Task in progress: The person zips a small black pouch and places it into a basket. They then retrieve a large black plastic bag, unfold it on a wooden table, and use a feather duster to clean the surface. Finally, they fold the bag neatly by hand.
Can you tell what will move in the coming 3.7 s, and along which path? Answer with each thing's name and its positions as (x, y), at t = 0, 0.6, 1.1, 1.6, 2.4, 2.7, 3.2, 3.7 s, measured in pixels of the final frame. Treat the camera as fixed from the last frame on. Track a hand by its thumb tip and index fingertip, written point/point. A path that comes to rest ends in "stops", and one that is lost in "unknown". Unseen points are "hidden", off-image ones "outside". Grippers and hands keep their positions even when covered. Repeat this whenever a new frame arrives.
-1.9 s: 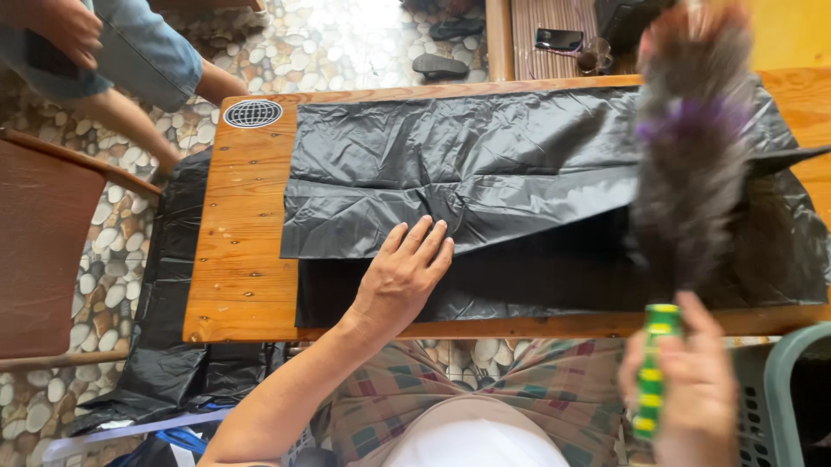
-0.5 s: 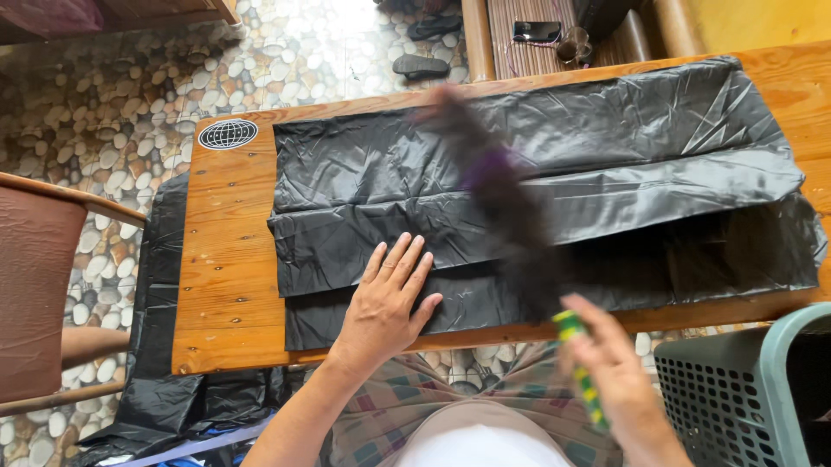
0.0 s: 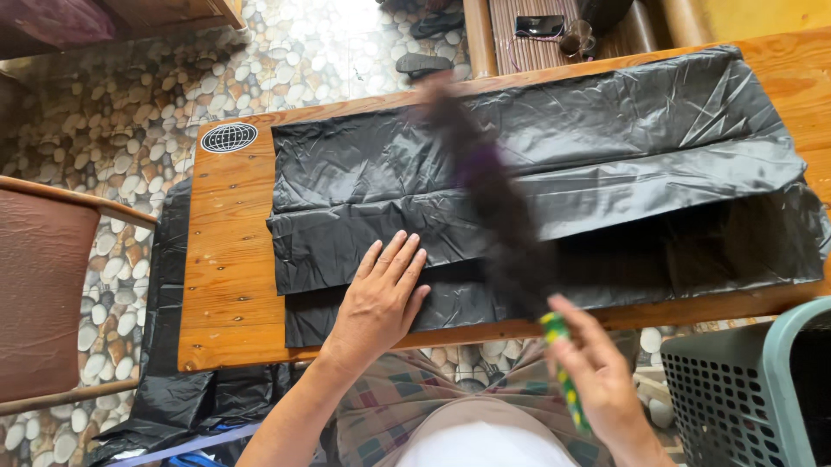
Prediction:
large black plastic bag: (539, 197) (526, 203) (540, 205) (519, 205) (525, 204) (529, 205) (525, 207) (533, 202)
feather duster with green handle: (496, 214) (568, 180) (682, 177) (563, 196) (806, 216) (779, 205) (811, 226) (410, 251)
left hand: (428, 286)/(425, 252) (411, 246)/(409, 218) (336, 170)/(315, 135) (311, 181)/(300, 160) (402, 292)/(399, 218) (387, 260)/(401, 234) (355, 138)/(346, 129) (346, 175)/(342, 149)
right hand: (555, 351)/(551, 304) (614, 393)/(616, 331) (634, 343)/(659, 301) (550, 344)/(561, 296) (730, 327)/(756, 302) (718, 330)/(735, 305) (734, 335)/(770, 310) (507, 389)/(500, 335)

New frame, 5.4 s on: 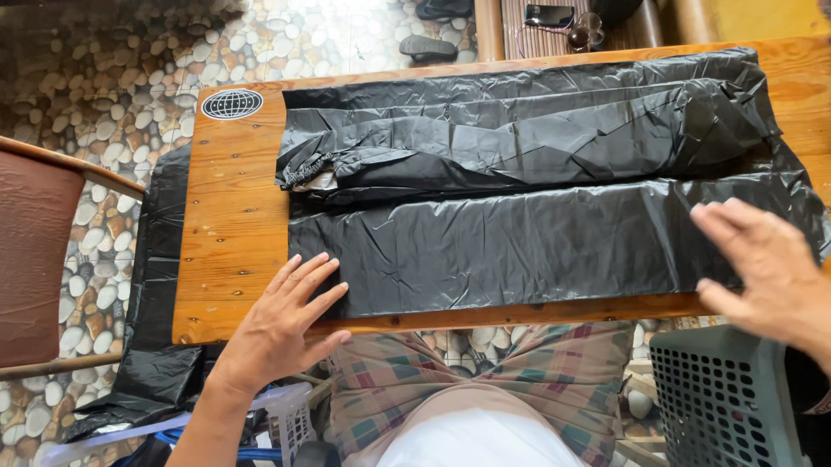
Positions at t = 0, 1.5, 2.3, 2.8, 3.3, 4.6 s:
large black plastic bag: (539, 192) (538, 149) (555, 146) stops
feather duster with green handle: hidden outside outside outside (827, 239) (458, 208)
left hand: (351, 332)/(347, 286) (303, 130)/(294, 140) (435, 156)/(419, 118) (326, 137)/(318, 116) (318, 135)/(314, 119) (323, 145)/(297, 114)
right hand: (710, 279)/(710, 206) (738, 121)/(811, 81) (574, 149)/(583, 113) outside outside/(830, 211) (536, 332)/(536, 282)

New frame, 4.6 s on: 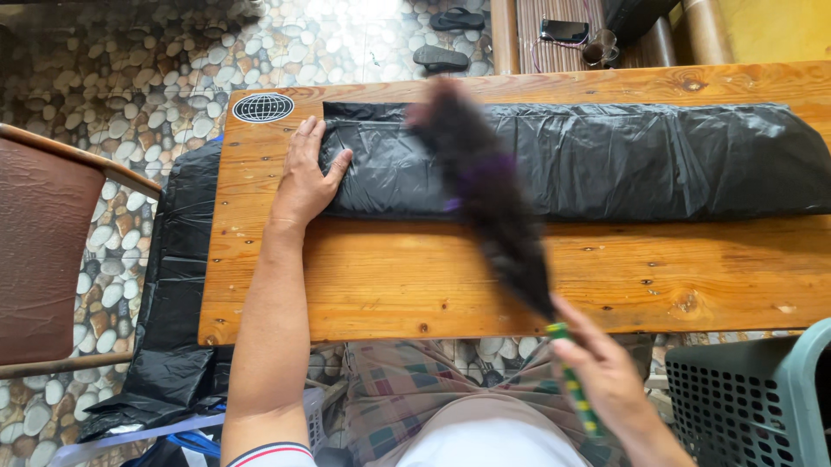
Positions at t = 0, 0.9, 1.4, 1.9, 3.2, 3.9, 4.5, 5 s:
large black plastic bag: (571, 162) (552, 165) (559, 168) (556, 170) (558, 113) (545, 180) (535, 173) (538, 175)
feather duster with green handle: (496, 221) outside outside outside outside outside outside outside
left hand: (347, 153)/(322, 121) (346, 154)/(324, 128) (340, 150)/(319, 129) (346, 142)/(315, 132) (296, 115)/(285, 91) (283, 206)/(310, 193) (422, 172)/(401, 132) (338, 159)/(320, 132)
right hand: (561, 344)/(558, 295) (794, 311)/(820, 274) unknown

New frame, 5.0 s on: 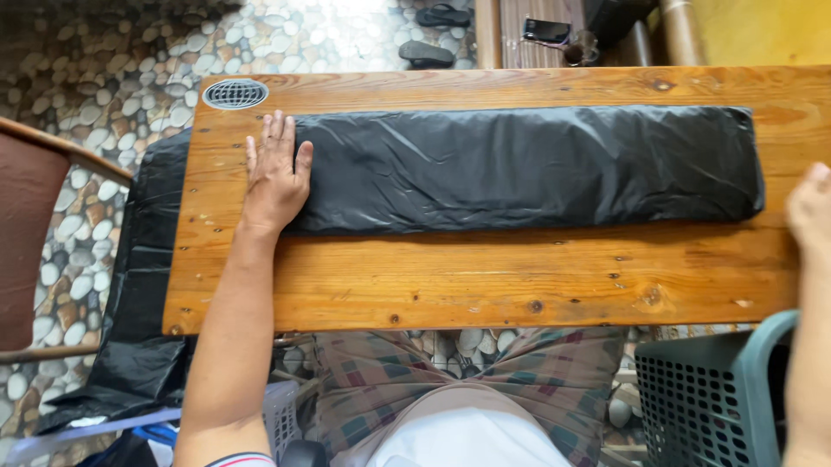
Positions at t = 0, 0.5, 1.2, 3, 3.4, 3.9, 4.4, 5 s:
large black plastic bag: (513, 169) (514, 168) (522, 169) (520, 171) (528, 169) (528, 176) (527, 184) (518, 90)
feather duster with green handle: (801, 204) (745, 251) (366, 222) outside hidden hidden hidden hidden
left hand: (311, 146)/(294, 119) (294, 145)/(285, 121) (293, 149)/(260, 112) (302, 153)/(264, 153) (301, 152)/(279, 150) (290, 141)/(271, 132) (288, 166)/(287, 157) (256, 129)/(232, 116)
right hand: (762, 159)/(781, 147) (750, 191)/(739, 199) (449, 326)/(435, 308) (780, 133)/(809, 136) (713, 140)/(723, 143) (727, 165)/(733, 152) (731, 176)/(737, 170) (766, 139)/(773, 116)

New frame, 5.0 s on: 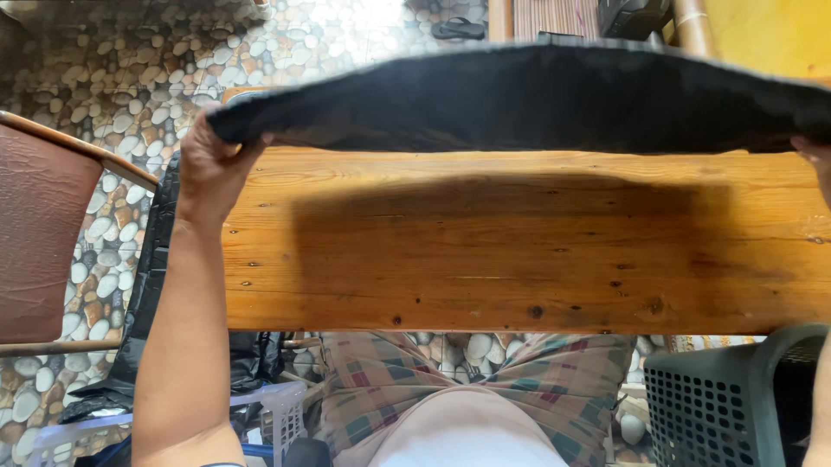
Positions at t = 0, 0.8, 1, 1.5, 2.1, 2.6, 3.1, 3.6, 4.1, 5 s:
large black plastic bag: (526, 101) (529, 192) (535, 187) (536, 189) (538, 195) stops
left hand: (273, 140)/(251, 128) (369, 176)/(360, 140) (413, 167)/(397, 128) (388, 150)/(366, 137) (407, 141)/(384, 128) (454, 183)/(439, 142) (451, 183)/(439, 143) (451, 184)/(438, 144) (450, 181)/(439, 143) (350, 151)/(345, 136)
right hand: (785, 148)/(792, 125) (649, 155)/(664, 115) (564, 168)/(571, 126) (583, 161)/(589, 133) (611, 155)/(622, 140) (617, 153)/(623, 139) (624, 152)/(627, 138) (664, 134)/(665, 121) (678, 158)/(693, 138) (694, 153)/(699, 137)

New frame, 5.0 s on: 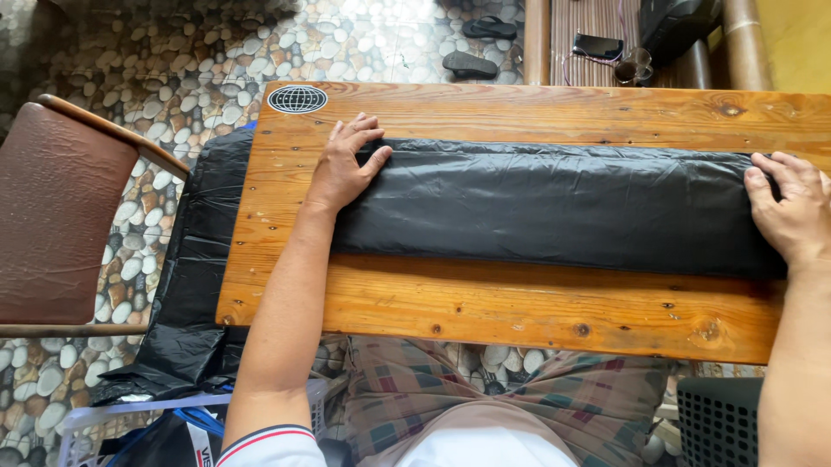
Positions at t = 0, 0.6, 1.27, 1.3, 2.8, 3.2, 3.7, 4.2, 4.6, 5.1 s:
large black plastic bag: (584, 208) (574, 206) (569, 206) (570, 206) (558, 206) (552, 205) (552, 207) (557, 206) (556, 204) (564, 206)
left hand: (389, 151)/(385, 135) (391, 151)/(385, 136) (392, 151)/(385, 136) (392, 151)/(385, 136) (396, 200)/(393, 168) (348, 206)/(309, 180) (338, 223)/(298, 215) (369, 204)/(319, 195) (378, 207)/(322, 187) (405, 222)/(361, 173)
right hand: (749, 172)/(755, 156) (525, 181)/(538, 146) (428, 196)/(439, 164) (425, 195)/(435, 162) (402, 194)/(400, 161) (401, 195)/(401, 163) (392, 197)/(399, 162) (394, 197)/(399, 161) stops

